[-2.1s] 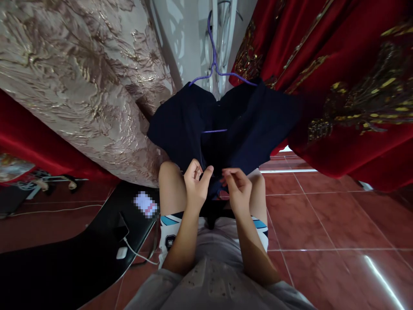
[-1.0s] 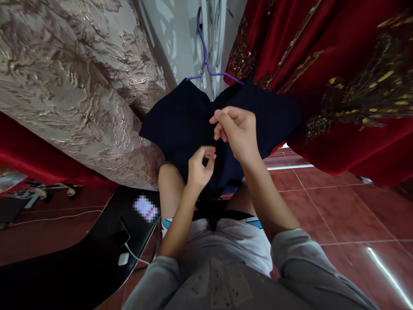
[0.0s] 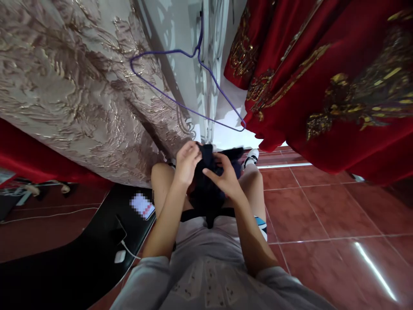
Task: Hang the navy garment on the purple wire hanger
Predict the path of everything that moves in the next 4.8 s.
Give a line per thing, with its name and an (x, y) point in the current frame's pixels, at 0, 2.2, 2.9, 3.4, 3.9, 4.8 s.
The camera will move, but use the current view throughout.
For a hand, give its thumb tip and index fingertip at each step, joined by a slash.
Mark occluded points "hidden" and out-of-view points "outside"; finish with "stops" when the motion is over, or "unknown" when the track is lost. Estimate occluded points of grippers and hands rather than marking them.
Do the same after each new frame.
navy garment: (208, 177) (219, 138) (212, 212) (215, 130) (210, 139) (215, 134)
purple wire hanger: (194, 73) (208, 69) (206, 132) (244, 44) (226, 68) (226, 68)
left hand: (198, 145)/(198, 149) (171, 92)/(169, 87) (236, 141)/(240, 117) (151, 130)/(172, 124) (174, 158)/(169, 150) (214, 173)/(212, 176)
right hand: (205, 170)/(210, 159) (344, 52)/(300, 69) (199, 159)/(200, 122) (246, 112)/(283, 48) (227, 138)/(242, 125) (215, 158)/(215, 170)

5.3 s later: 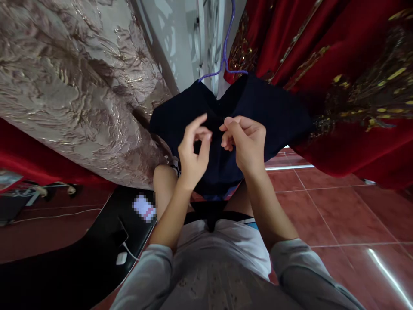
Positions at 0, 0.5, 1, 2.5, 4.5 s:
navy garment: (218, 133) (217, 126) (219, 154) (213, 171) (224, 145)
left hand: (212, 137)/(209, 124) (161, 90)/(164, 94) unknown
right hand: (226, 114)/(221, 132) (210, 147)/(214, 157) (222, 170)/(224, 174) (238, 127)/(242, 134) unknown

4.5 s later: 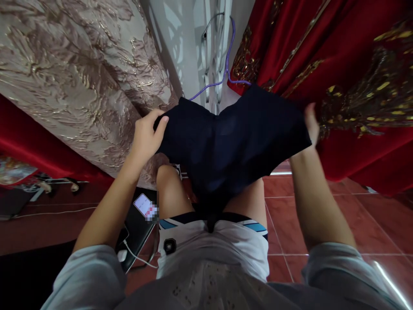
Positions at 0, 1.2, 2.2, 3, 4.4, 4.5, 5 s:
navy garment: (226, 146) (193, 163) (221, 140) (214, 134) (224, 153) (214, 175) (214, 184)
purple wire hanger: (226, 84) (172, 113) (211, 82) stops
left hand: (168, 117)/(170, 115) (169, 116)/(164, 110) (209, 171)/(200, 164) (219, 174)/(217, 179) (188, 162)/(186, 162) (197, 163)/(196, 163) (208, 166)/(207, 156)

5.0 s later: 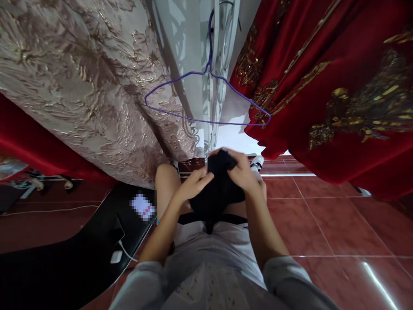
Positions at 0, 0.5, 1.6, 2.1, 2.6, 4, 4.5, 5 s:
navy garment: (215, 185) (213, 169) (213, 164) (248, 142) (227, 137) (213, 129) (213, 146) (215, 144)
purple wire hanger: (208, 89) (208, 89) (217, 92) (217, 74) (216, 74) (236, 46) (232, 80) (232, 80)
right hand: (223, 162)/(212, 158) (231, 129)/(235, 137) (255, 141)/(260, 121) unknown

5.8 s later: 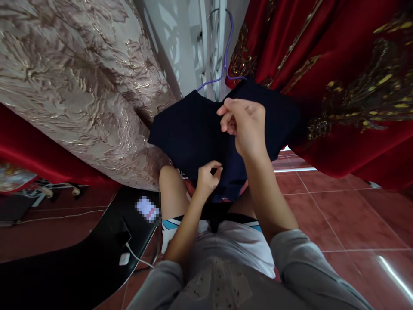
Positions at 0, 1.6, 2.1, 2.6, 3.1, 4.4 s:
navy garment: (216, 138) (224, 134) (227, 147) (207, 186) (218, 189) (213, 157)
purple wire hanger: (225, 79) (225, 79) (225, 79) (225, 79) (225, 79) (239, 90)
right hand: (224, 92)/(219, 116) (204, 152)/(208, 164) (210, 169)/(212, 181) (203, 194)/(200, 180) (210, 178)/(219, 180) (240, 131)/(248, 141)

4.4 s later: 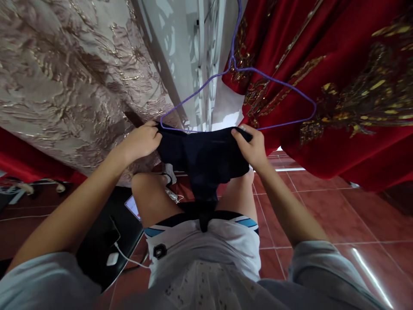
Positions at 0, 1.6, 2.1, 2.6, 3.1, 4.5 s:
navy garment: (205, 157) (221, 133) (200, 164) (194, 166) (207, 142) (213, 137)
purple wire hanger: (234, 88) (227, 69) (186, 99) (170, 114) (206, 74) (201, 76)
left hand: (161, 132)/(155, 135) (169, 88)/(166, 92) (184, 106)/(188, 108) (165, 116)/(162, 111) (194, 150)/(199, 136) (209, 174)/(205, 168)

